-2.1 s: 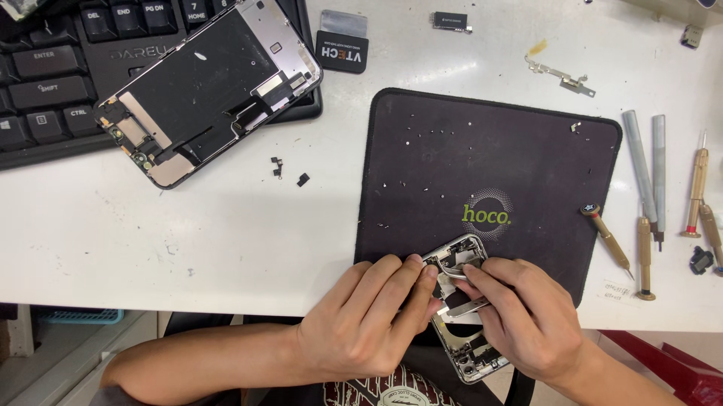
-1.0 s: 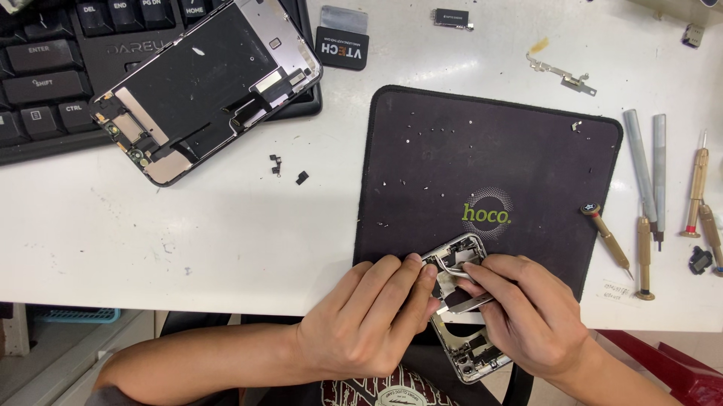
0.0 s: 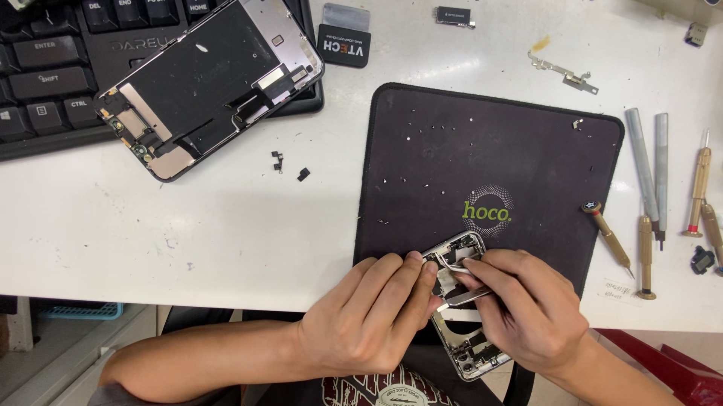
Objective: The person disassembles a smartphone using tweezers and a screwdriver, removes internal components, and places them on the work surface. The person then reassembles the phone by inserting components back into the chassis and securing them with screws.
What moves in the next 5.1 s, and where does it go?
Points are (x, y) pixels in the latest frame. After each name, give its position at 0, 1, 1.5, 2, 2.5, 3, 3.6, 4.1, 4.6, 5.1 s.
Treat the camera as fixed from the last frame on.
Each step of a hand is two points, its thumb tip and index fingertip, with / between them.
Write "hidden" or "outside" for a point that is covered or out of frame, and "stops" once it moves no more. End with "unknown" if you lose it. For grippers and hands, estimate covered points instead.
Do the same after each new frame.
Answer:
open silver phone chassis: (468, 306) (466, 306) (465, 306) (467, 311) (472, 317) (463, 309) (442, 364) (427, 389) (405, 354) (411, 341)
curved metal tweezers: (470, 273) (468, 273) (467, 272) (469, 275) (571, 274) stops
left hand: (438, 300)/(426, 264) (437, 297)/(425, 262) (433, 296)/(423, 262) (436, 301)/(422, 264) (428, 309)/(422, 272) (425, 315)/(425, 281) (432, 382)/(418, 307) (423, 346)/(430, 349) (454, 322)/(434, 332) (472, 327)/(436, 329)
right hand: (470, 271)/(475, 260) (462, 275)/(473, 262) (458, 273)/(470, 260) (459, 274)/(472, 263) (553, 267)/(572, 259) (435, 345)/(528, 289) (415, 390)/(502, 355) (528, 340)/(543, 313) (504, 282)/(518, 258) (611, 244)/(632, 232)

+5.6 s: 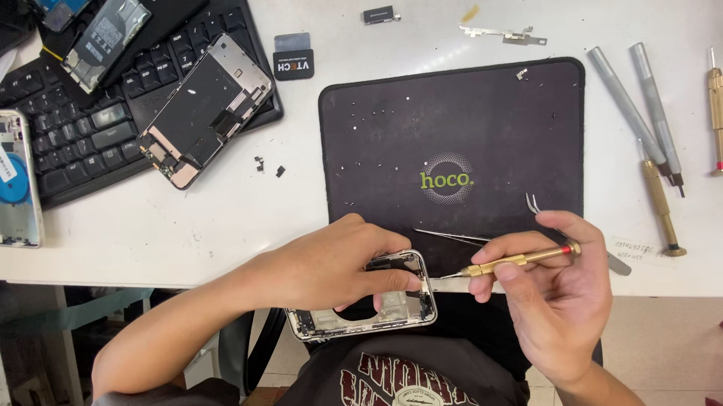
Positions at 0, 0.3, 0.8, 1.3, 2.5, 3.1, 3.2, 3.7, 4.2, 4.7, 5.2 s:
right hand: (512, 259)/(539, 215) (501, 259)/(541, 203) (497, 260)/(537, 205) (496, 261)/(533, 205) (495, 260)/(530, 203) (495, 260)/(531, 203) (496, 260)/(530, 203) (498, 260)/(532, 203) (497, 260)/(532, 203) (497, 260)/(534, 205) (493, 264)/(544, 203)

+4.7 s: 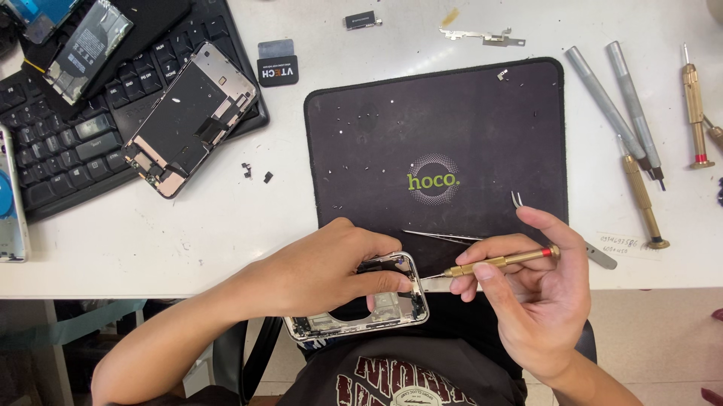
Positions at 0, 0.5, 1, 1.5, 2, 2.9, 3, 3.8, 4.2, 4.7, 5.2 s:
gold screwdriver with red band and star cap: (497, 263) (499, 267) (498, 267) (498, 268) (497, 264) (494, 279) (496, 275) stops
right hand: (487, 264)/(522, 209) (484, 269)/(532, 207) (488, 271)/(523, 209) (487, 271)/(524, 212) (488, 265)/(520, 206) (492, 272)/(499, 270) (489, 274)/(498, 268) (489, 280)/(501, 246) (492, 283)/(503, 245) (494, 274)/(508, 235) (488, 286)/(516, 230)

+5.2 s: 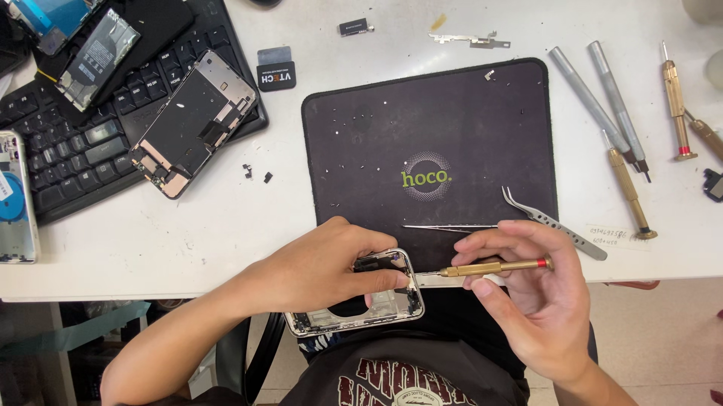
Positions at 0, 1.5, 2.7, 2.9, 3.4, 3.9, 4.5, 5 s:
open silver phone chassis: (354, 294) (348, 298) (345, 303) (338, 309) (340, 304) stops
gold screwdriver with red band and star cap: (490, 267) (447, 277) (449, 291) (439, 315) (526, 281) (481, 252) (476, 254) (479, 262)
left hand: (406, 282)/(388, 285) (402, 287)/(384, 287) (401, 297)/(383, 294) (399, 309)/(383, 304) (398, 294)/(372, 296) (395, 289)/(379, 294) (395, 289)/(375, 297) (396, 288)/(384, 294)
right hand: (479, 280)/(504, 224) (417, 286)/(422, 277) (416, 295)/(420, 286) (412, 309)/(417, 295) (601, 262)/(503, 260) (459, 261)/(504, 197) (458, 264)/(500, 205) (466, 273)/(505, 209)

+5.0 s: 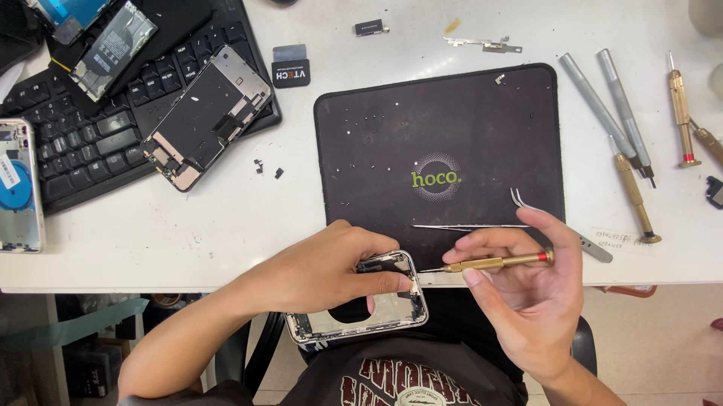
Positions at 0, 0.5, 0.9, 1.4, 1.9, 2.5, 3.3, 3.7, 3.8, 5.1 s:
open silver phone chassis: (356, 299) (356, 299) (356, 299) (353, 320) (356, 379) (393, 331) (417, 334) (420, 339) stops
gold screwdriver with red band and star cap: (493, 263) (475, 284) (457, 281) (466, 312) (496, 317) (533, 325) (542, 286) (503, 253) (478, 237) (463, 234)
left hand: (411, 285)/(397, 292) (411, 285)/(397, 289) (407, 284)/(390, 288) (409, 314)/(392, 318) (417, 369)/(402, 381) (420, 315)/(399, 309) (406, 296)/(423, 300) (414, 307)/(419, 310) (412, 307)/(414, 316) (412, 304)/(415, 318)
right hand: (479, 273)/(521, 210) (447, 285)/(435, 263) (424, 282)/(424, 282) (426, 308)/(432, 298) (464, 362)/(449, 356) (483, 319)/(472, 304) (609, 251)/(522, 276) (490, 263)/(486, 212) (457, 262)/(482, 169) (446, 256)/(474, 164)

